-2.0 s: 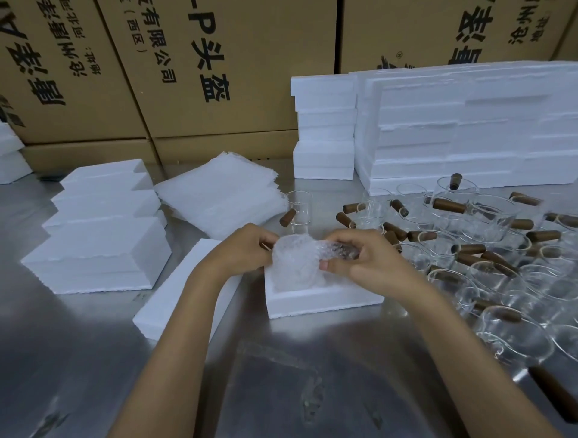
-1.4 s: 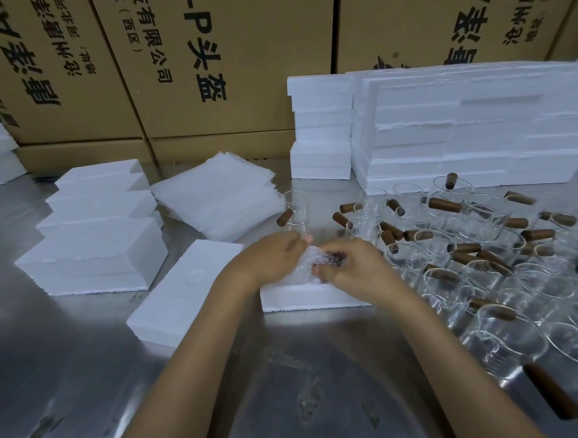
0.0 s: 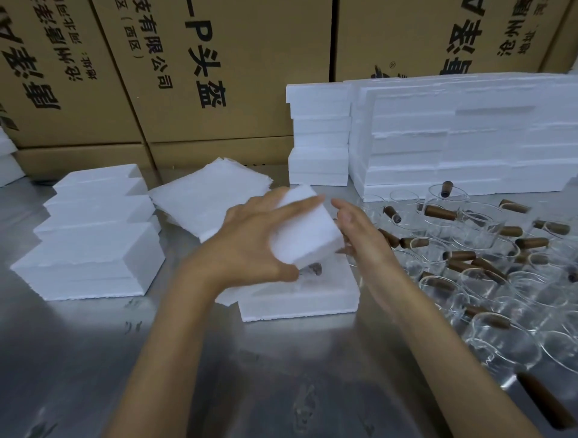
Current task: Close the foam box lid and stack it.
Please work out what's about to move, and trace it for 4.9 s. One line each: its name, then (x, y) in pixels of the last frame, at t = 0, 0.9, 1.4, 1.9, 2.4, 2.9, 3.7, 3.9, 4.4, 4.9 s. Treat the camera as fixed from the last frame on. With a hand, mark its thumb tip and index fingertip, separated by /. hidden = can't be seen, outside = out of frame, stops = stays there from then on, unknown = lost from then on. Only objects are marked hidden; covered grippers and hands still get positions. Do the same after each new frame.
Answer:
white foam box base: (300, 296) (300, 296) (300, 296) (292, 301) (292, 302) (296, 303) (273, 304) (259, 310) (192, 335) (98, 345)
white foam box lid: (291, 238) (300, 254) (297, 259) (293, 257) (293, 259) (304, 266) (270, 263) (254, 268) (183, 292) (90, 302)
left hand: (300, 273)/(326, 193) (284, 279)/(290, 222) (287, 277)/(289, 226) (273, 254)/(265, 228) (273, 254)/(265, 235) (321, 244)/(319, 222) (332, 271)/(317, 230) (317, 274)/(301, 232) (252, 279)/(233, 241) (178, 297)/(161, 246)
right hand: (335, 212)/(327, 197) (345, 235)/(338, 243) (341, 236)/(338, 246) (333, 234)/(336, 235) (332, 232)/(331, 236) (325, 237)/(327, 237) (337, 239)/(320, 243) (337, 243)/(321, 251) (338, 251)/(323, 256) (337, 257)/(322, 258)

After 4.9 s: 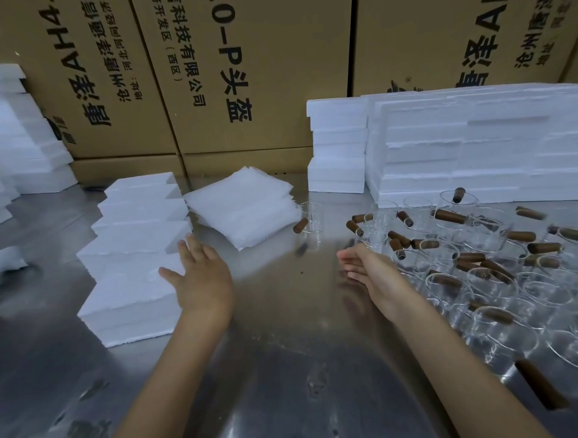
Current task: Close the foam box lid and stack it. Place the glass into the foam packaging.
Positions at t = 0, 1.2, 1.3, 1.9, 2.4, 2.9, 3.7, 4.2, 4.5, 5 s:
white foam box base: (140, 325) (144, 270) stops
white foam box lid: (135, 287) (143, 240) stops
white foam box base: (336, 186) (336, 186) (336, 186) (336, 186) (336, 184) (331, 165) (322, 303) (323, 297) (327, 291) (330, 288)
white foam box lid: (336, 167) (336, 167) (336, 167) (336, 167) (338, 166) (330, 143) (308, 260) (302, 256) (271, 246) (253, 254)
left hand: (209, 285)/(196, 241) (204, 243)/(196, 210) (232, 236)/(226, 210) (317, 172)/(312, 159) (322, 165)/(322, 169) (299, 144)/(304, 141) (269, 257)/(256, 257) (250, 255)/(260, 251) (229, 249)/(233, 245) (250, 244)/(250, 233)
right hand: (350, 255)/(336, 256) (341, 258)/(333, 259) (337, 257)/(333, 260) (357, 178)/(359, 177) (349, 179)/(366, 167) (352, 150)/(362, 139) (364, 285)/(361, 265) (360, 297)/(361, 298) (367, 290)/(363, 292) (355, 266)/(353, 261)

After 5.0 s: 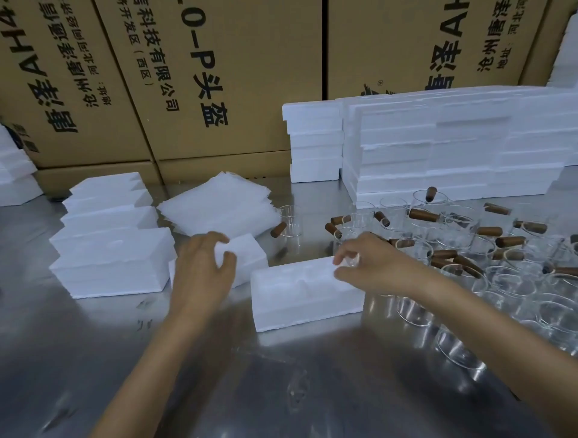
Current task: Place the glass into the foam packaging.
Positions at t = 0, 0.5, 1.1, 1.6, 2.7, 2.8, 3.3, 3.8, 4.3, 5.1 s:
white foam box base: (307, 294) (303, 267) stops
white foam box lid: (230, 262) (212, 266) stops
glass cup with wooden handle: (289, 221) (286, 216) (286, 202) (307, 200) (312, 206) (310, 206) (316, 211) (309, 208) (311, 219) (304, 209)
left hand: (227, 253)/(226, 241) (254, 221)/(257, 218) (294, 225)/(288, 179) (314, 220)/(298, 178) (304, 221)/(294, 184) (300, 222)/(292, 187) (319, 236)/(303, 193) (310, 224)/(292, 183) (312, 235)/(298, 196) (306, 231)/(292, 192)
right hand: (334, 269)/(331, 264) (263, 226)/(288, 213) (308, 214)/(293, 197) (323, 190)/(297, 193) (321, 204)/(304, 205) (299, 210)/(313, 200) (328, 209)/(296, 216) (315, 214)/(308, 209) (343, 202)/(342, 213) (331, 213)/(328, 209)

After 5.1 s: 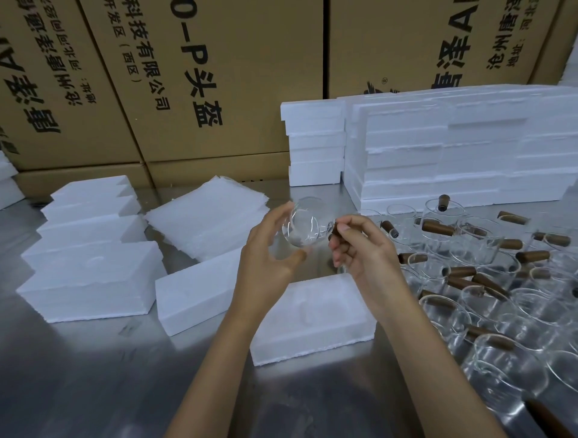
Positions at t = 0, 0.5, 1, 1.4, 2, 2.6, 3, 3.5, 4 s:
glass cup with wooden handle: (307, 223) (307, 225) (303, 230) (338, 214) (347, 210) (343, 211) (334, 217) (333, 214) (303, 225)
bubble wrap bag: hidden (208, 215) (208, 215) (222, 215) (256, 239) (249, 263) (243, 270) (273, 253) (284, 254)
left hand: (310, 249)/(294, 204) (297, 220)/(293, 214) (272, 222)/(290, 209) (217, 209)/(212, 207) (249, 245)/(254, 250) (299, 279)/(288, 283) (317, 287)/(293, 280) (283, 254)/(286, 254) (277, 246)/(269, 247)
right hand: (338, 229)/(334, 225) (330, 233)/(315, 251) (315, 247)/(302, 258) (344, 232)/(332, 243) (352, 230)/(338, 238) (347, 229)/(335, 239) (341, 234)/(329, 245) (335, 231)/(323, 241) (316, 240)/(314, 251)

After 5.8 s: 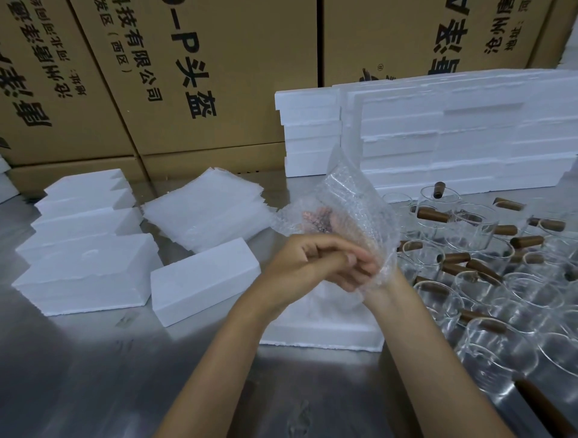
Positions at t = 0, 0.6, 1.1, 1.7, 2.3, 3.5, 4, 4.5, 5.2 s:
glass cup with wooden handle: (330, 219) (310, 237) (300, 236) (262, 219) (309, 229) (297, 250) (297, 260) stops
bubble wrap bag: (345, 219) (330, 235) (315, 234) (278, 205) (330, 218) (295, 243) (297, 258) stops
left hand: (346, 254)/(365, 254) (302, 201)/(300, 179) (303, 206)/(281, 195) (232, 188)/(253, 184) (312, 239)/(294, 213) (297, 255)/(294, 247) (270, 262)/(299, 259) (273, 254)/(294, 257) (309, 266)/(305, 264)
right hand: (347, 238)/(346, 253) (308, 237)/(294, 232) (299, 240)/(282, 232) (277, 253)/(276, 235) (337, 214)/(341, 207) (317, 251)/(292, 246) (320, 258)/(298, 255) (316, 272)/(291, 261) (315, 265)/(298, 266)

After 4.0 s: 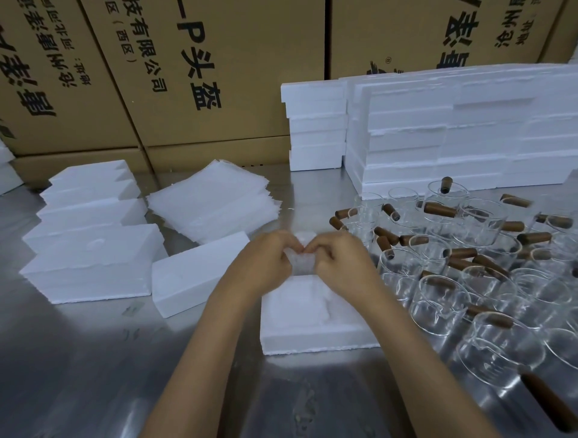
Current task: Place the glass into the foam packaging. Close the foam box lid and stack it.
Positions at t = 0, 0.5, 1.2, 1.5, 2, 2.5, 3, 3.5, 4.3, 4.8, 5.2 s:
white foam box base: (316, 316) (316, 316) (316, 316) (316, 316) (316, 316) (316, 316) (316, 316) (292, 290) (303, 299) stops
white foam box lid: (199, 273) (199, 273) (199, 273) (199, 273) (199, 273) (199, 273) (199, 273) (223, 263) (307, 252) (320, 255) (317, 259)
glass cup with wooden handle: (303, 253) (301, 256) (302, 254) (307, 253) (299, 266) (291, 296) (288, 266) (287, 262) hidden hidden hidden
bubble wrap bag: (303, 250) (301, 253) (302, 251) (307, 250) (302, 264) (294, 294) (291, 265) (290, 261) hidden hidden hidden
left hand: (276, 254)/(304, 251) (279, 247)/(300, 250) (315, 259)/(311, 257) (307, 269)/(302, 260) (302, 282)/(292, 250) (300, 313)/(290, 265) (301, 274)/(289, 239) (236, 281)/(216, 236) (301, 276)/(311, 220) (313, 277)/(321, 225) (314, 282)/(324, 232)
right hand: (326, 251)/(304, 248) (321, 265)/(297, 253) (321, 258)/(303, 259) (330, 260)/(314, 238) (320, 262)/(313, 255) (314, 294)/(306, 282) (309, 267)/(304, 268) (300, 303)/(311, 240) (360, 224)/(340, 215) (354, 227)/(326, 229) (334, 237)/(330, 229)

